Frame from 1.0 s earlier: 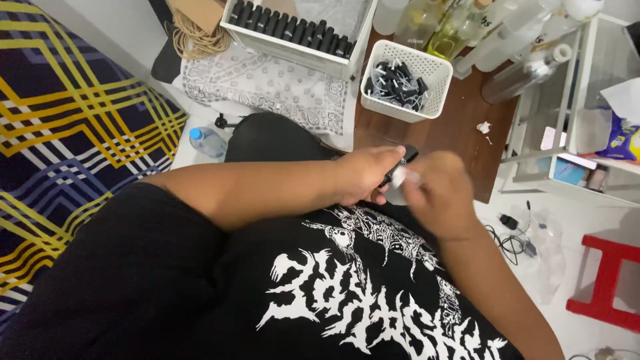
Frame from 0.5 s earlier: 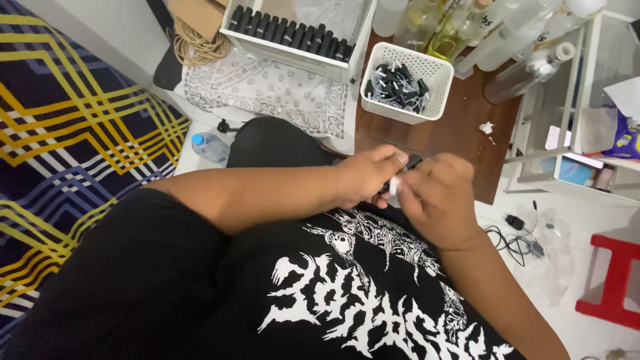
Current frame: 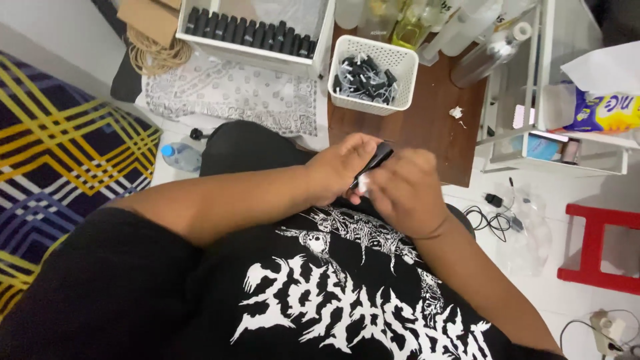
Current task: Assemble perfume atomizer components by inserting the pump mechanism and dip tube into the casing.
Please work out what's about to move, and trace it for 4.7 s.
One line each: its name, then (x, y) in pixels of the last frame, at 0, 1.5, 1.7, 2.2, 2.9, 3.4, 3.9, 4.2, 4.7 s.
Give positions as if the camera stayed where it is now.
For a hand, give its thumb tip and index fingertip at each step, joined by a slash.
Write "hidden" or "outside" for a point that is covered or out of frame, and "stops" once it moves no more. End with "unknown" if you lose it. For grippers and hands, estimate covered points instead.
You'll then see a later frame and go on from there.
black perfume atomizer: (372, 163) (298, 35) (295, 45) hidden hidden hidden hidden hidden hidden
crumpled white wiping tissue: (363, 183) (417, 158) (418, 156) (418, 157) (417, 156) (421, 155) stops
white plastic basket of spray pumps: (373, 75) (373, 75) (373, 75) (373, 75) (357, 68) (302, 90) outside outside outside
left hand: (376, 145)/(379, 147) (292, 43)/(287, 34) (294, 54)/(288, 52) (335, 75)/(323, 77) (317, 76)/(316, 84) (254, 74)/(253, 80) outside outside outside
right hand: (366, 186)/(369, 177) (417, 156)/(421, 159) (418, 155)/(426, 160) (417, 155)/(424, 158) (417, 154)/(424, 159) (421, 154)/(429, 158) (426, 155)/(432, 153) stops

